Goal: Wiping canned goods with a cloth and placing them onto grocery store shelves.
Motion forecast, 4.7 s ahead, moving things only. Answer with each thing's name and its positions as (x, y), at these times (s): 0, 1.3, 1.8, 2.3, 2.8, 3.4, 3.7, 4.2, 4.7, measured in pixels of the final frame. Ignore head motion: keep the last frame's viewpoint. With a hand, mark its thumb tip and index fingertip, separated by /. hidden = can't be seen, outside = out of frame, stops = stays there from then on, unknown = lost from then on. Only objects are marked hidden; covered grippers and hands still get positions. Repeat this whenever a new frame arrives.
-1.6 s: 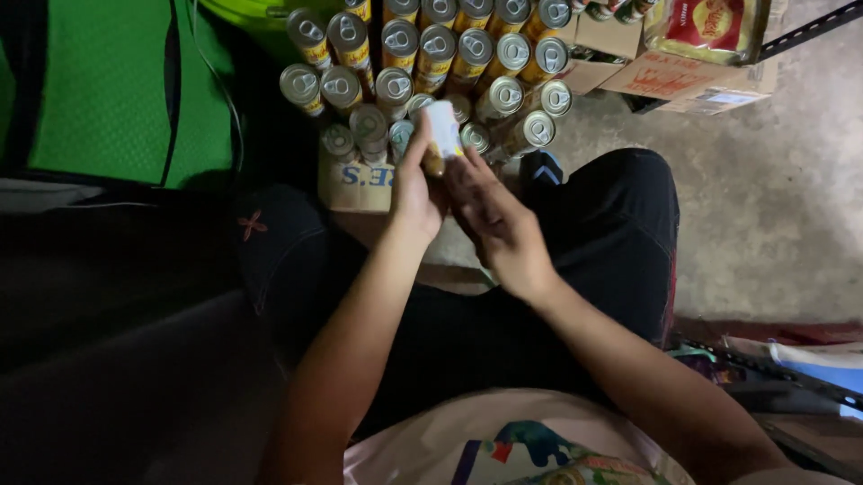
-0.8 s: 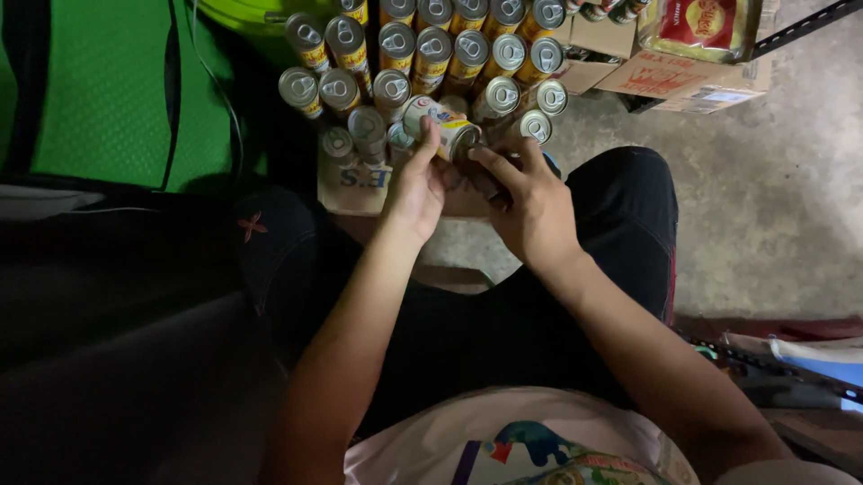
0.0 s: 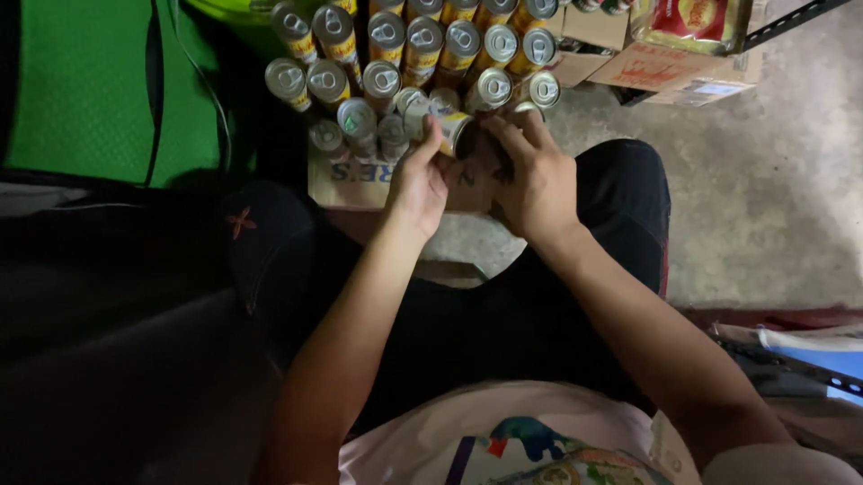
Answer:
dark brown cloth: (491, 151) (500, 159) (490, 143) (492, 151) (530, 145) (534, 175) (553, 168) (674, 98) outside
white Century tuna can: (441, 128) (458, 132) (453, 138) (454, 139) (461, 126) (493, 132) (509, 133) (635, 45) outside
left hand: (429, 128)/(439, 116) (469, 162)/(464, 102) (461, 160)/(450, 112) (468, 162)/(459, 108) (489, 140)/(449, 96) (478, 151)/(466, 110) (496, 159)/(476, 115) (621, 75)/(615, 27) outside
right hand: (481, 173)/(483, 125) (489, 177)/(485, 129) (480, 143)/(484, 105) (475, 158)/(474, 115) (518, 126)/(525, 85) (510, 159)/(508, 137) (529, 153)/(527, 131) (650, 83)/(670, 45) outside

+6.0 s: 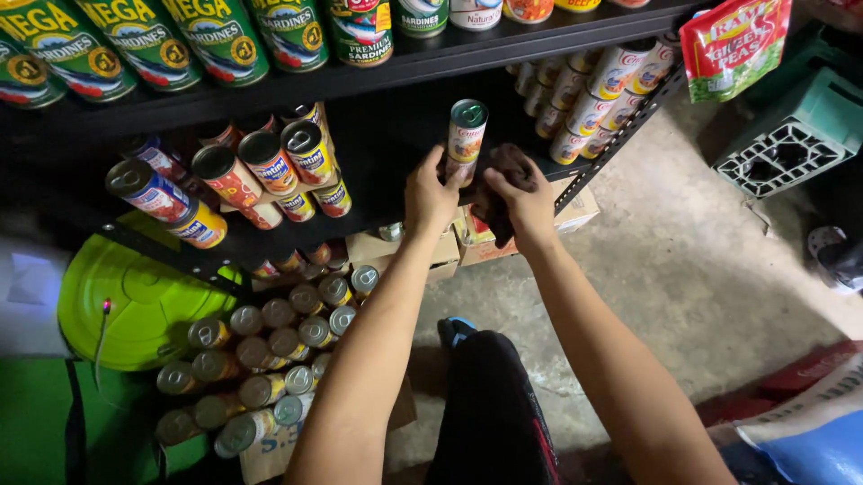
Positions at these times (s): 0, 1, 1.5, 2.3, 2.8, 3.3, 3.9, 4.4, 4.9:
dark brown cloth: (502, 189) (375, 382) (327, 416) (340, 388) (332, 410) (332, 404) (335, 410) (341, 383) (339, 396)
white Century tuna can: (245, 431) (254, 413) (258, 407) (325, 396) (326, 404) (334, 407) stops
left hand: (467, 168)/(446, 142) (251, 417)/(231, 409) (291, 387)/(242, 389) (320, 383)/(335, 357) (335, 382)/(347, 359) (338, 379)/(356, 355) (337, 378)/(358, 358) (339, 379)/(359, 361) (334, 378)/(352, 358)
right hand: (488, 173)/(499, 149) (360, 386)/(364, 363) (312, 430)/(310, 405) (337, 387)/(336, 360) (324, 405)/(314, 370) (327, 402)/(306, 369) (321, 407)/(310, 375) (332, 393)/(320, 363) (326, 402)/(315, 369)

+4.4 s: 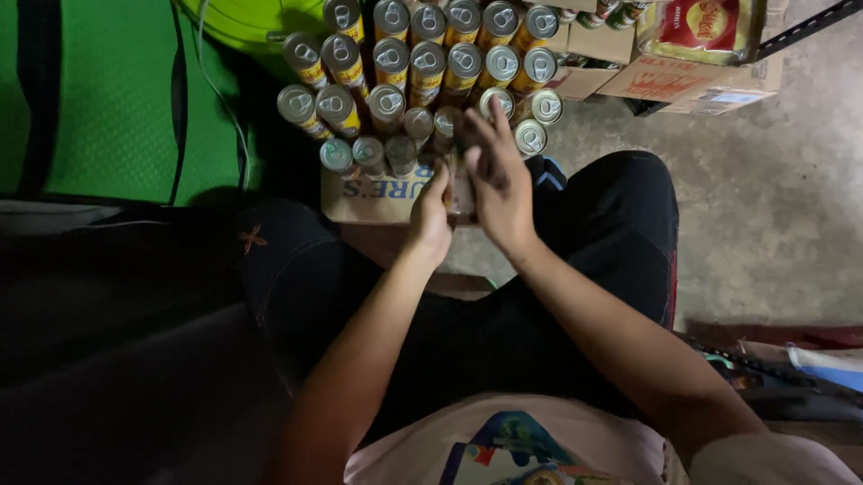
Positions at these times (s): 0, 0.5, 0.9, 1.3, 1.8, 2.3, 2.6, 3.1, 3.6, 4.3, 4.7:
dark brown cloth: (477, 155) (474, 166) (444, 182) (440, 202) (451, 179) (481, 159) (453, 207) (464, 197) (475, 179) (476, 197) (480, 174)
white Century tuna can: (460, 186) (454, 185) (434, 156) (426, 143) (450, 143) (451, 171) (424, 154) (434, 166) (428, 150) stops
left hand: (437, 167)/(457, 160) (431, 165)/(449, 154) (412, 157)/(436, 150) (411, 143)/(435, 138) (423, 137)/(454, 132) (430, 149)/(459, 145) (414, 135)/(431, 123) (400, 140)/(438, 136) (415, 139)/(435, 132) (416, 140)/(438, 133) (411, 144)/(420, 138)
right hand: (462, 162)/(463, 122) (456, 167)/(458, 126) (440, 188)/(430, 144) (432, 206)/(428, 159) (458, 188)/(458, 139) (474, 152)/(485, 116) (452, 184)/(450, 169) (461, 169)/(463, 171) (460, 172)/(470, 146) (461, 169)/(454, 164) (463, 188)/(466, 154)

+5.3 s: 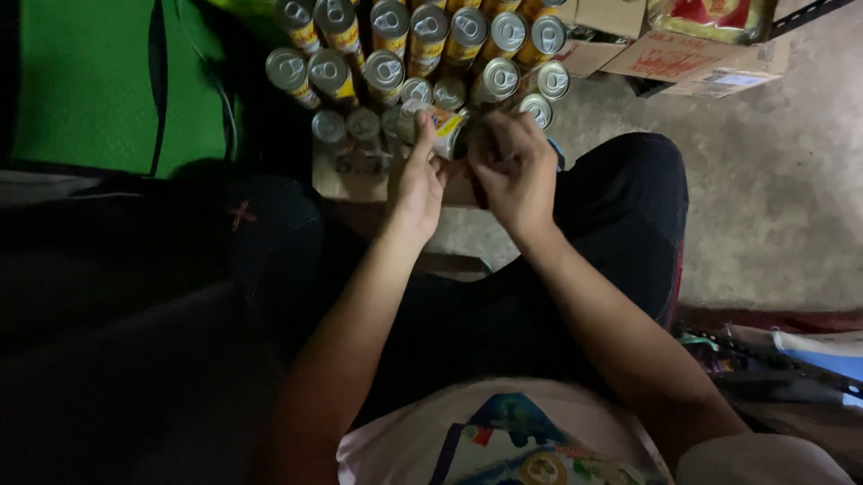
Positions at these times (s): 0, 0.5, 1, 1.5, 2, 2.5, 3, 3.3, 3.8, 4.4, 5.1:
dark brown cloth: (485, 151) (500, 171) (498, 160) (497, 145) (484, 155) (488, 141) (517, 171) (515, 163) (515, 157) (518, 157) (529, 158)
white Century tuna can: (434, 131) (421, 106) (441, 124) (446, 131) (452, 135) (445, 128) (442, 127) (428, 116) (459, 124) (464, 134) (485, 118)
left hand: (422, 123)/(441, 114) (440, 118)/(407, 86) (455, 144)/(440, 95) (452, 156)/(455, 113) (458, 157)/(458, 111) (438, 157)/(449, 111) (445, 146)/(436, 107) (455, 135)/(418, 93) (455, 133)/(434, 94) (450, 139)/(458, 118) (480, 138)/(476, 109)
right hand: (472, 166)/(484, 123) (489, 149)/(493, 127) (489, 161)/(491, 122) (482, 137)/(493, 108) (477, 181)/(476, 137) (474, 138)/(484, 115) (501, 135)/(491, 129) (496, 149)/(498, 126) (489, 137)/(496, 111) (491, 140)/(498, 114) (505, 135)/(513, 126)

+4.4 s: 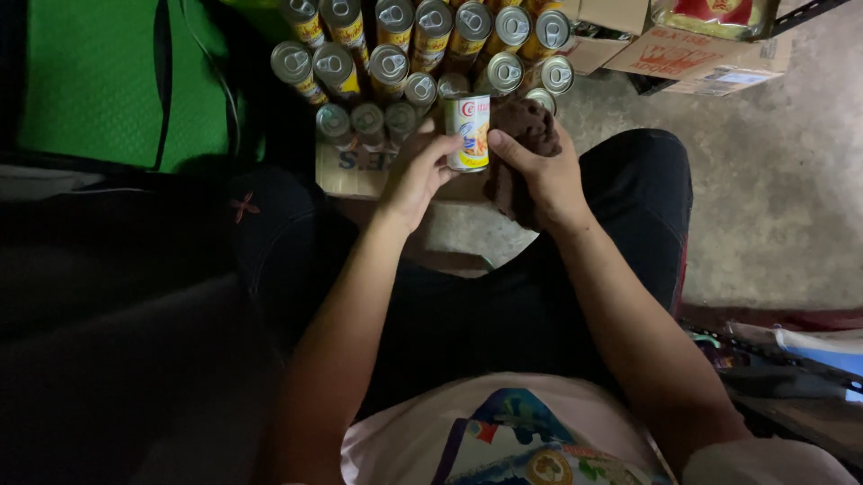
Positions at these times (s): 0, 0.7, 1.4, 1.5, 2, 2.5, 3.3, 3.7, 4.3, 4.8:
dark brown cloth: (520, 155) (532, 155) (748, 18) outside outside outside (601, 102) (606, 88) (598, 91) (599, 90)
white Century tuna can: (467, 132) (487, 115) outside outside outside outside hidden hidden hidden hidden
left hand: (452, 138)/(460, 117) (482, 136)/(478, 107) outside outside outside outside outside outside outside outside
right hand: (494, 138)/(500, 112) (507, 132)/(515, 123) outside outside outside outside (596, 80)/(603, 73) (594, 73)/(610, 60) (572, 86)/(595, 63) (574, 92)/(598, 65)

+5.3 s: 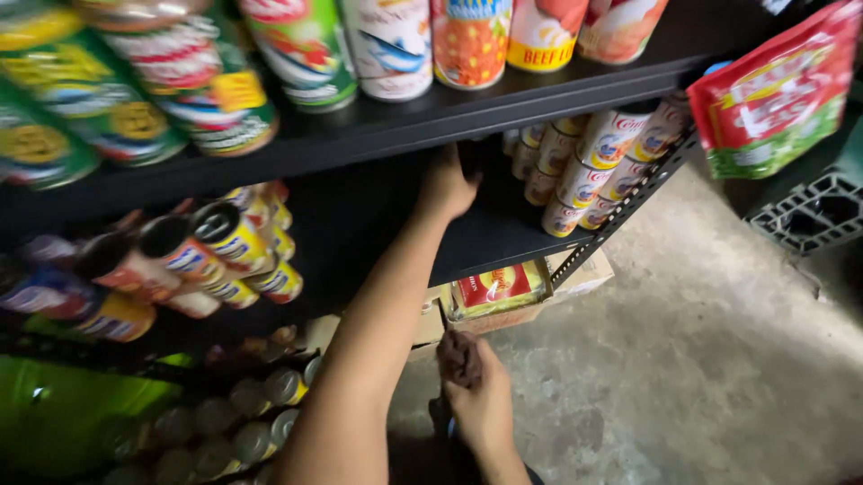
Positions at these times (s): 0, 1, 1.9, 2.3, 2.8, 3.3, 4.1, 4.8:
dark brown cloth: (458, 358) outside outside outside outside outside outside outside
left hand: (479, 171)/(452, 131) outside outside outside outside outside outside/(291, 468) outside/(298, 480)
right hand: (447, 378)/(452, 339) (346, 478)/(348, 457) outside outside outside outside outside outside

